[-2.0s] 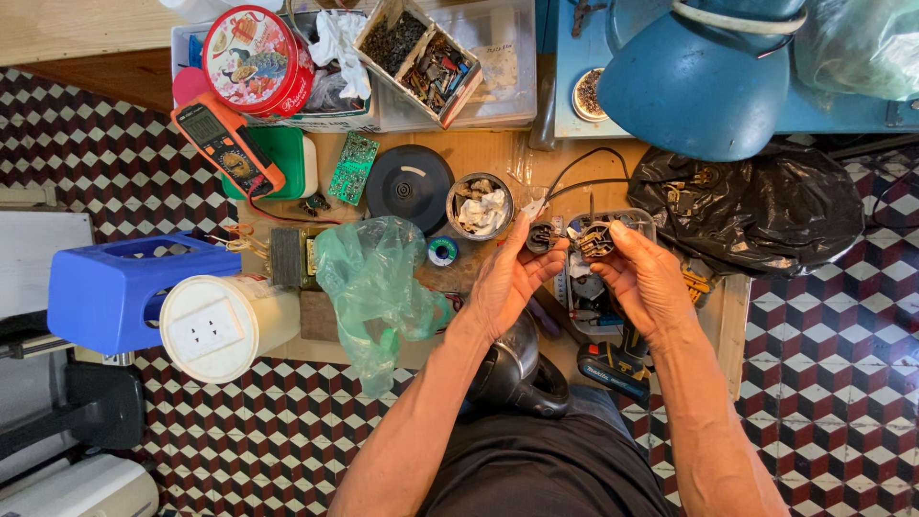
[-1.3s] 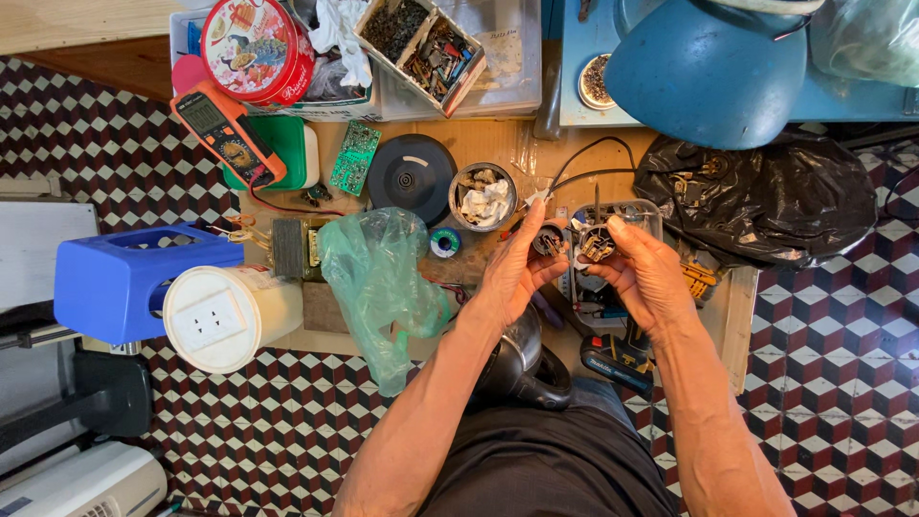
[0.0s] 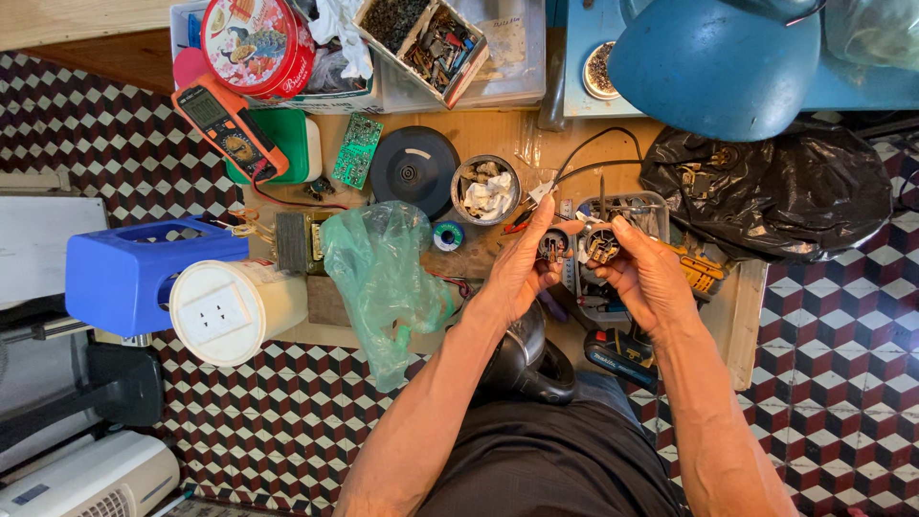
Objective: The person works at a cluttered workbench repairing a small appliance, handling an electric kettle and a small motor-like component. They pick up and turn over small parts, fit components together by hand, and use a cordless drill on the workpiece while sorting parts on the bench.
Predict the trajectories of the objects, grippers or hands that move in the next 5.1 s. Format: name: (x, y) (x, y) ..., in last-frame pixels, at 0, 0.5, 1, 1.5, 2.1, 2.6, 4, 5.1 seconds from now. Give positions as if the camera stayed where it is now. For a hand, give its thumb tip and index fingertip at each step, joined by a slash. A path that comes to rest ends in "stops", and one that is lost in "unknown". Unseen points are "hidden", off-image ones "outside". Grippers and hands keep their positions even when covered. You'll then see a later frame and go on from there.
right hand: (623, 223)/(605, 228) (623, 222)/(606, 228) (620, 221)/(604, 225) (620, 223)/(605, 225) (621, 223)/(607, 225) (623, 221)/(607, 224) (621, 218)/(606, 207) (629, 216)/(610, 210)

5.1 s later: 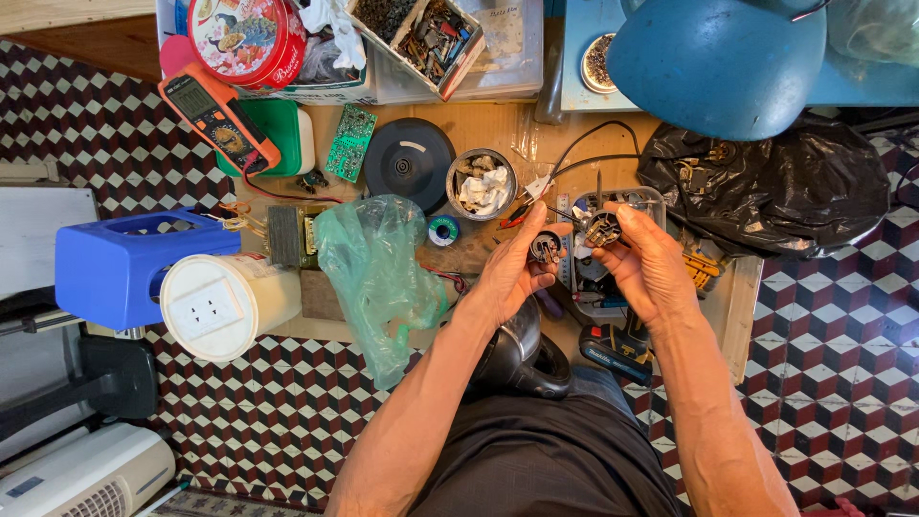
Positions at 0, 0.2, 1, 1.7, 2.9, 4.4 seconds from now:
round black kettle connector: (546, 247) (546, 247) (545, 249) (543, 250) (560, 255) (546, 266)
left hand: (534, 207)/(569, 231) (534, 207)/(569, 231) (534, 209)/(567, 229) (533, 209)/(566, 233) (552, 221)/(576, 231) (556, 230)/(565, 251)
right hand: (626, 212)/(607, 205) (628, 212)/(607, 206) (625, 213)/(610, 211) (624, 214)/(609, 212) (556, 273)/(575, 229) (661, 193)/(690, 158)

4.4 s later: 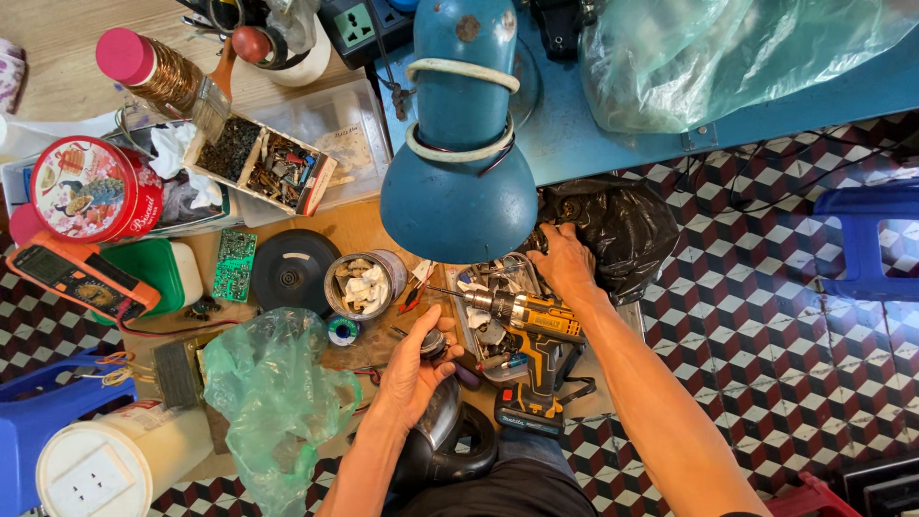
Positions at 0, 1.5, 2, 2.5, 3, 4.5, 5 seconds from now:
round black kettle thermostat coupler: hidden (498, 277) (455, 288) stops
left hand: (430, 311)/(449, 324) (443, 318)/(446, 320) (434, 312)/(445, 292) (436, 310)/(448, 292) (455, 314)/(455, 294) (441, 307)/(455, 297) (439, 310)/(451, 292)
right hand: (524, 251)/(539, 217) (517, 284)/(510, 269) (476, 292)/(466, 280) (477, 289)/(468, 275) (485, 288)/(476, 281) (496, 285)/(481, 288) (494, 285)/(482, 284)

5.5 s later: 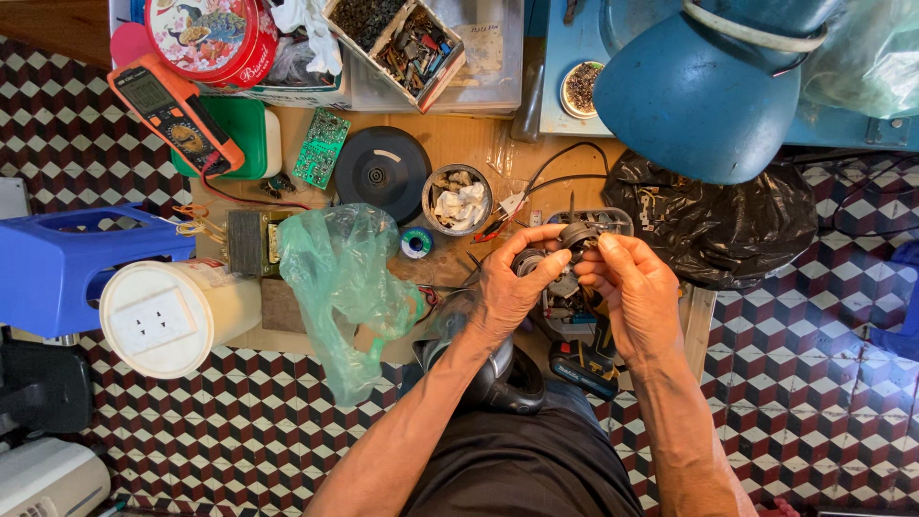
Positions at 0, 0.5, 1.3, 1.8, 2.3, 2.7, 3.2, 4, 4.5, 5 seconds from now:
round black kettle connector: (528, 263) (528, 265) (528, 262) (532, 264) (538, 272) (542, 280) (540, 284) (539, 290) (542, 294) (538, 278)
round black kettle thermostat coupler: (579, 236) (577, 236) (575, 242) (579, 239) (573, 239) (577, 237) (574, 243) (567, 255) (574, 259) (574, 258)
left hand: (566, 257)/(564, 230) (565, 258)/(559, 233) (562, 249)/(554, 243) (568, 260)/(556, 240) (571, 260)/(570, 245) (568, 255)/(568, 238) (563, 263)/(565, 240) (543, 247)/(568, 266) (560, 262)/(576, 252) (569, 272)/(571, 254)
right hand: (612, 241)/(600, 242) (607, 245)/(593, 247) (594, 258)/(595, 246) (593, 252)/(601, 234) (585, 267)/(599, 230) (589, 260)/(592, 248) (585, 268)/(587, 254) (586, 263)/(589, 239) (591, 258)/(588, 241) (595, 259)/(593, 245)

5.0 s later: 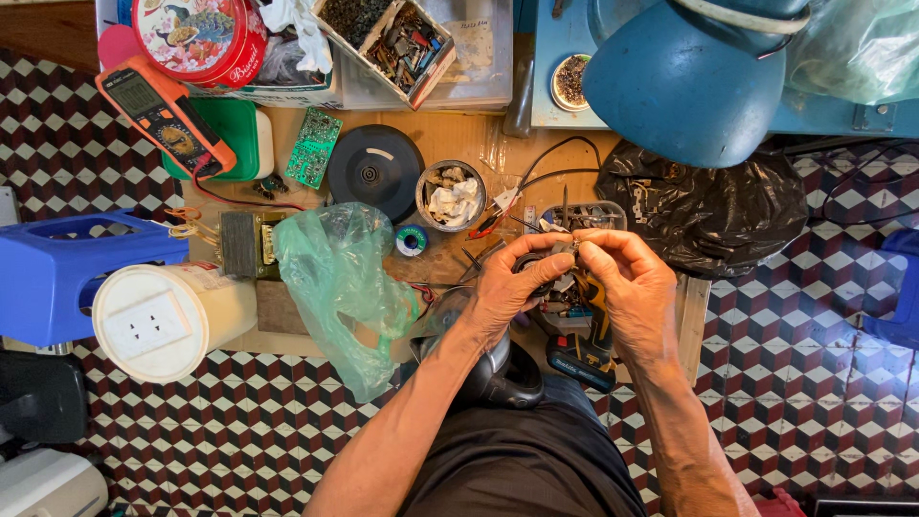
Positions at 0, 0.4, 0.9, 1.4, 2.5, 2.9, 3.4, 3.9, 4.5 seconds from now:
round black kettle connector: (533, 270) (534, 265) (532, 262) (532, 267) (549, 279) (549, 283) (545, 281) (546, 281) (550, 291)
left hand: (563, 264)/(565, 246) (575, 265)/(570, 242) (571, 262)/(563, 219) (568, 263)/(561, 230) (570, 243)/(578, 233) (580, 255)/(585, 226) (547, 232)/(568, 240) (543, 226)/(574, 242) (571, 251)/(575, 216)
right hand: (588, 250)/(586, 236) (591, 251)/(589, 238) (601, 255)/(591, 241) (592, 260)/(585, 249) (606, 253)/(604, 246) (612, 251)/(608, 248) (604, 254)/(592, 243) (592, 256)/(593, 242) (603, 253)/(603, 236)

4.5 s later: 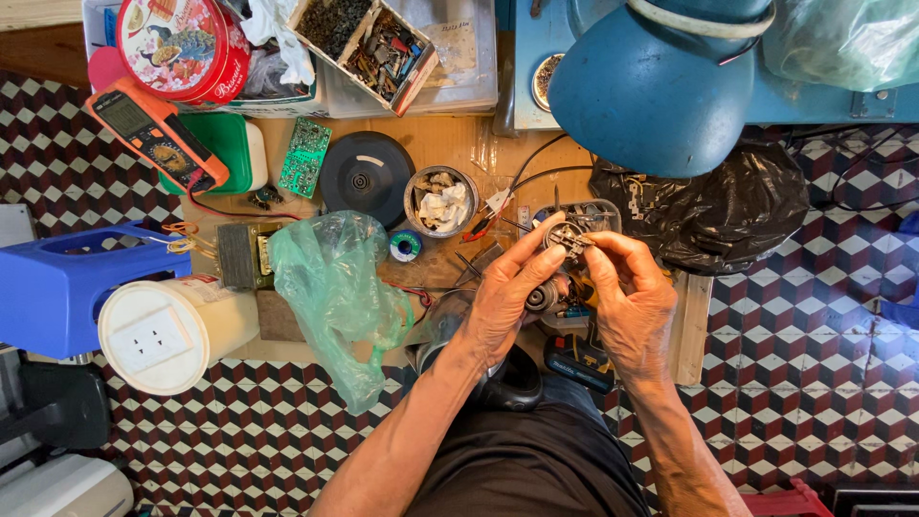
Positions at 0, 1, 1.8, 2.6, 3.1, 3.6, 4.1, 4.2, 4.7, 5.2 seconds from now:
round black kettle connector: (538, 294) (533, 288) (529, 289) (522, 288) (510, 275) (506, 270) (509, 271) (507, 270) (490, 275) (489, 293)
round black kettle thermostat coupler: (566, 241) (561, 243) (552, 247) (546, 244) (547, 248) (545, 250) (548, 250) (547, 249) (521, 236) (538, 248)
left hand: (556, 254)/(563, 216) (552, 252)/(550, 215) (540, 246)/(550, 219) (538, 245)/(545, 222) (536, 253)/(535, 235) (539, 259)/(534, 234) (544, 259)/(539, 237) (540, 252)/(538, 232) (515, 259)/(506, 221) (528, 281)/(495, 222)
right hand: (592, 255)/(592, 237) (583, 261)/(583, 242) (560, 276)/(569, 260) (558, 275)/(562, 261) (571, 266)/(570, 252) (564, 267)/(575, 250) (567, 262)/(567, 254) (566, 262)/(567, 253) (571, 257)/(545, 245) (562, 257)/(550, 230)

